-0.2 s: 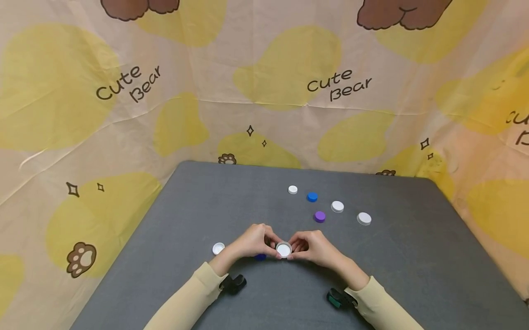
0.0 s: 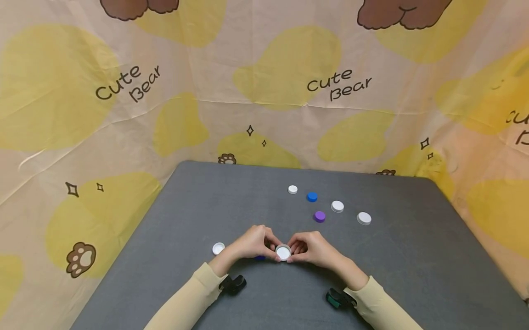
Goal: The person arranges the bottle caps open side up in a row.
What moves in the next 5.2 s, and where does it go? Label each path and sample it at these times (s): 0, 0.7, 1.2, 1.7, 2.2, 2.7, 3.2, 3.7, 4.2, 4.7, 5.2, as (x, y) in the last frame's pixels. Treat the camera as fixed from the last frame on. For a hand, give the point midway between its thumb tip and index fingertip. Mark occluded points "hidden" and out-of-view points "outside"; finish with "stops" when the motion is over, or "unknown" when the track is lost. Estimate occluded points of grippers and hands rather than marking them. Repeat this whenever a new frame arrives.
left hand: (279, 256) (278, 257) (280, 248) (295, 217) (291, 197) (284, 187) (286, 187) (289, 190) stops
right hand: (284, 256) (283, 258) (289, 250) (308, 226) (302, 199) (295, 185) (293, 187) (290, 190) stops

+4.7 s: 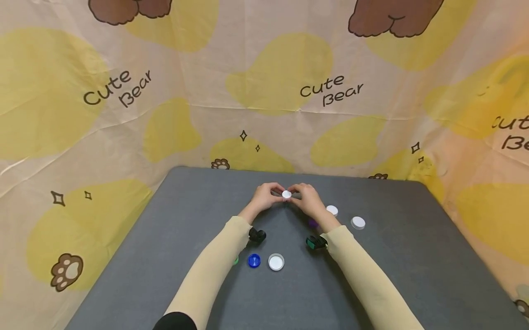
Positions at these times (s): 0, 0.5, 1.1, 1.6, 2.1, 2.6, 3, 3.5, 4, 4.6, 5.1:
small white bottle cap: (287, 194) (288, 197) (291, 203) (290, 211) (292, 219) (293, 221) (292, 223) (293, 223) (296, 225) (297, 237) (298, 248)
left hand: (283, 195) (286, 197) (287, 204) (287, 213) (289, 220) (290, 221) (291, 221) (291, 222) (294, 227) (294, 241) (294, 252)
right hand: (284, 196) (286, 197) (289, 205) (289, 213) (290, 221) (293, 221) (293, 223) (294, 222) (294, 229) (295, 240) (296, 251)

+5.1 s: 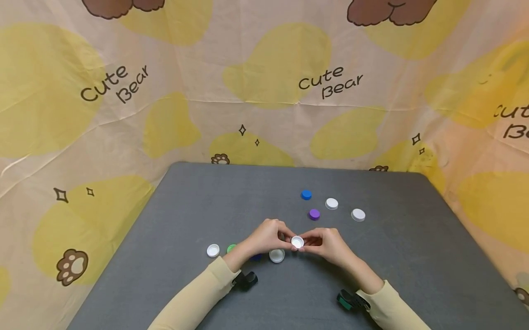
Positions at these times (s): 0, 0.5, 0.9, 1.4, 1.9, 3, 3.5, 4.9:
small white bottle cap: (298, 242) (300, 250) (300, 254) stops
left hand: (294, 246) (297, 254) (297, 257) (296, 259) (296, 258) (299, 207) (299, 195) (302, 195)
right hand: (295, 245) (299, 255) (300, 257) (300, 259) (300, 259) (311, 213) (308, 195) (304, 194)

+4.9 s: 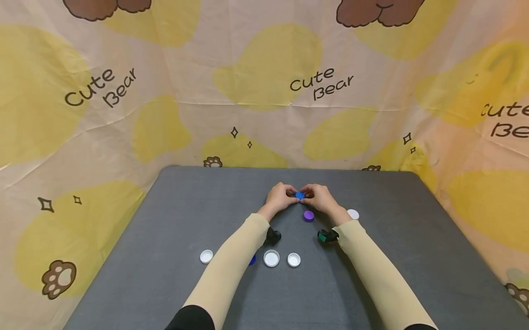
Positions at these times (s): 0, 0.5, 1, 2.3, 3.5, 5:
light blue bottle cap: (300, 196) (301, 196) (301, 194) (303, 204) (306, 217) (312, 224)
left hand: (295, 197) (296, 197) (297, 195) (300, 205) (303, 218) (308, 218)
right hand: (297, 196) (298, 196) (298, 195) (302, 205) (305, 218) (312, 224)

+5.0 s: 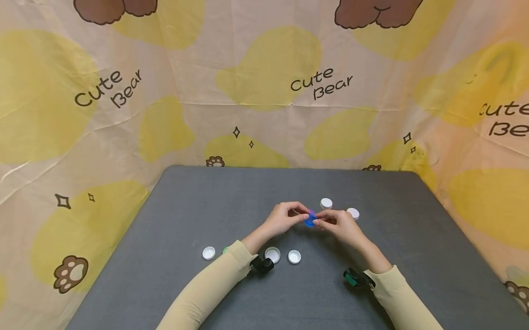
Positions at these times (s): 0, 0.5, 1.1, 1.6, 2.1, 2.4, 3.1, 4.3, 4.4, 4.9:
light blue bottle cap: (311, 221) (312, 224) (315, 230) (317, 239) (318, 249) (317, 252) stops
left hand: (307, 216) (309, 224) (311, 233) (313, 242) (313, 252) (313, 255) (312, 257) (304, 236) (302, 230) (302, 213)
right hand: (311, 222) (313, 224) (316, 233) (317, 242) (318, 253) (319, 255) (318, 257) (322, 236) (321, 232) (317, 219)

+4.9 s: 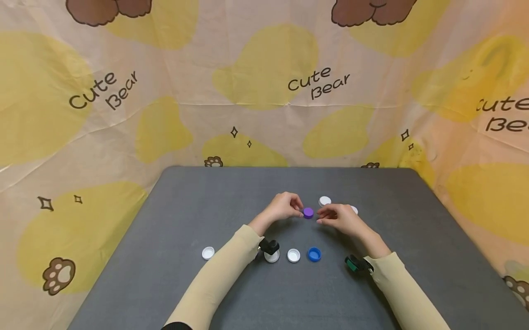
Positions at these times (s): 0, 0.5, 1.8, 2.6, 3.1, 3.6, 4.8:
purple bottle cap: (308, 213) (308, 212) (308, 212) (311, 212) (315, 215) (319, 217) (323, 218)
left hand: (300, 213) (302, 212) (304, 213) (308, 215) (312, 218) (316, 220) (317, 219)

